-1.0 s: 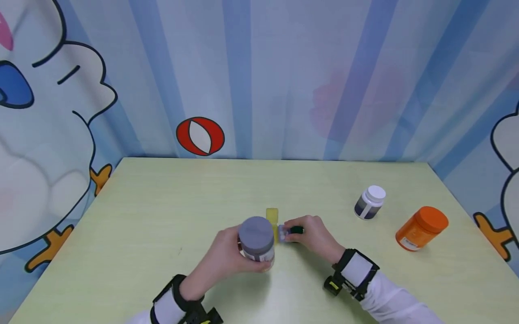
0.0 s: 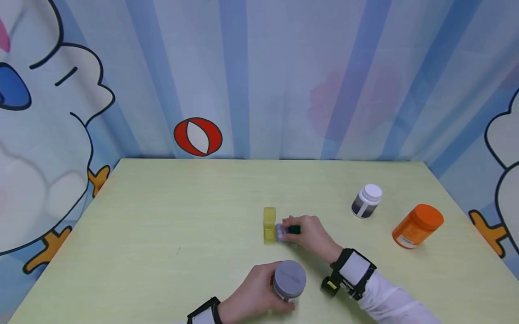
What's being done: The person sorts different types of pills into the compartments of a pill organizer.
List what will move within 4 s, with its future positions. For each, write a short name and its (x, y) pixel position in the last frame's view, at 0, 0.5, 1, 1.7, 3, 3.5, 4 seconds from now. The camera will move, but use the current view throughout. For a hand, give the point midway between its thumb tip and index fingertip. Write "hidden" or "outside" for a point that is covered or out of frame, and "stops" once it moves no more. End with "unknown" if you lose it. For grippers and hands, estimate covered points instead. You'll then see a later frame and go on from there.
gray pill bottle with orange and white label: (287, 288) (288, 274) stops
gray bottle cap with orange interior: (289, 277) (290, 264) stops
left hand: (294, 281) (294, 270) stops
right hand: (279, 226) (277, 243) (271, 255) (295, 255) (290, 257) (289, 252) (284, 255)

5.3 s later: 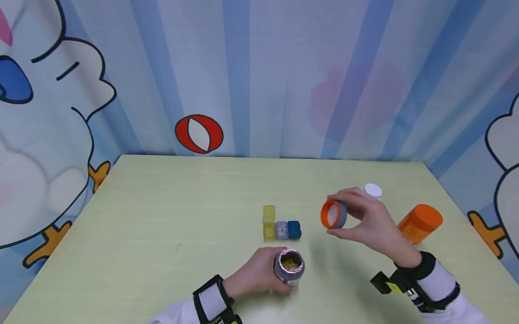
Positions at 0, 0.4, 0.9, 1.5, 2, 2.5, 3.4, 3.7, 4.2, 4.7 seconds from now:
gray pill bottle with orange and white label: (289, 269) (289, 269) (289, 269) (289, 269) (289, 269) (289, 269) (268, 231) (254, 220) stops
gray bottle cap with orange interior: (333, 214) (357, 211) (358, 228) (359, 233) stops
left hand: (293, 268) (292, 269) (293, 269) (292, 269) (292, 269) (292, 268) (274, 228) (258, 219) (255, 220) (255, 214)
right hand: (324, 211) (346, 208) (346, 224) (348, 227) (315, 207) (284, 219) (281, 226) stops

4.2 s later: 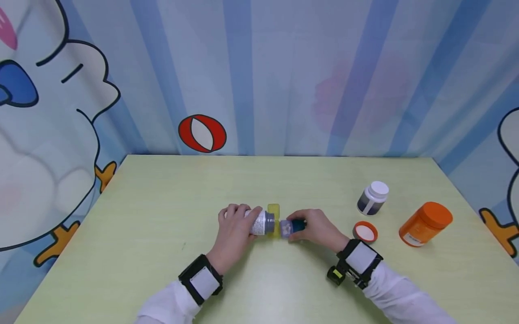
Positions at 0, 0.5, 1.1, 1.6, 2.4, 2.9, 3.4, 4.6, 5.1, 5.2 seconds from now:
gray pill bottle with orange and white label: (255, 222) (257, 221) (259, 221) (257, 221) (266, 226) (283, 260) (283, 265) stops
left hand: (260, 219) (259, 213) (261, 213) (259, 214) (273, 224) (287, 255) (287, 261) stops
right hand: (285, 225) (285, 225) (285, 225) (285, 225) (286, 225) (286, 225) (286, 225) (351, 228) (352, 225) (351, 222)

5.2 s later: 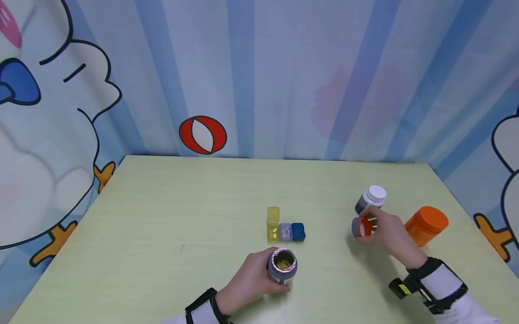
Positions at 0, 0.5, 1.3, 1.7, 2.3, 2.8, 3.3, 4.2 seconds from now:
gray bottle cap with orange interior: (362, 227) (343, 222) (290, 247) (284, 259) stops
right hand: (349, 225) (331, 218) (288, 241) (280, 251) (275, 252) (281, 249) (276, 254) (272, 255)

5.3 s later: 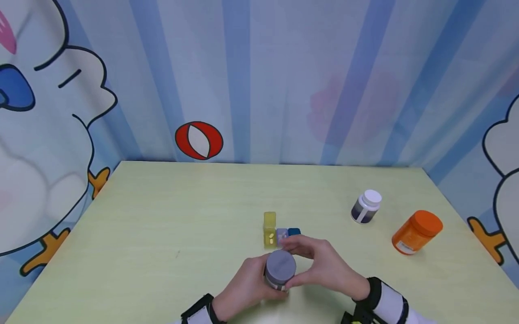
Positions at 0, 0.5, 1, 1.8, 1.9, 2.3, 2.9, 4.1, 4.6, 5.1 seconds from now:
gray pill bottle with orange and white label: (279, 276) (278, 276) (278, 276) (279, 277) (279, 277) (280, 277) (280, 277) (280, 277) (279, 273) (241, 226)
gray bottle cap with orange interior: (281, 266) (280, 266) (280, 266) (281, 266) (281, 266) (281, 266) (281, 266) (282, 267) (281, 263) (239, 213)
left hand: (286, 269) (284, 271) (284, 270) (285, 270) (285, 271) (286, 271) (285, 271) (286, 271) (284, 265) (250, 220)
right hand: (280, 255) (273, 259) (275, 258) (277, 257) (278, 257) (277, 258) (270, 260) (286, 230) stops

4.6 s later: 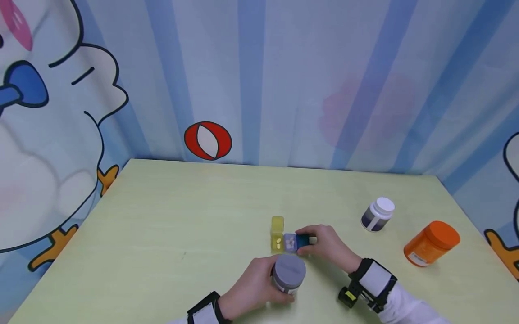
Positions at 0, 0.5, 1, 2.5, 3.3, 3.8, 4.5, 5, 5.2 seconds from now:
gray pill bottle with orange and white label: (287, 280) (250, 230) (208, 206) (188, 212) stops
gray bottle cap with orange interior: (289, 270) (248, 217) (203, 190) (183, 196) stops
left hand: (292, 271) (258, 224) (216, 199) (195, 190) (274, 209) (283, 222) (281, 236) stops

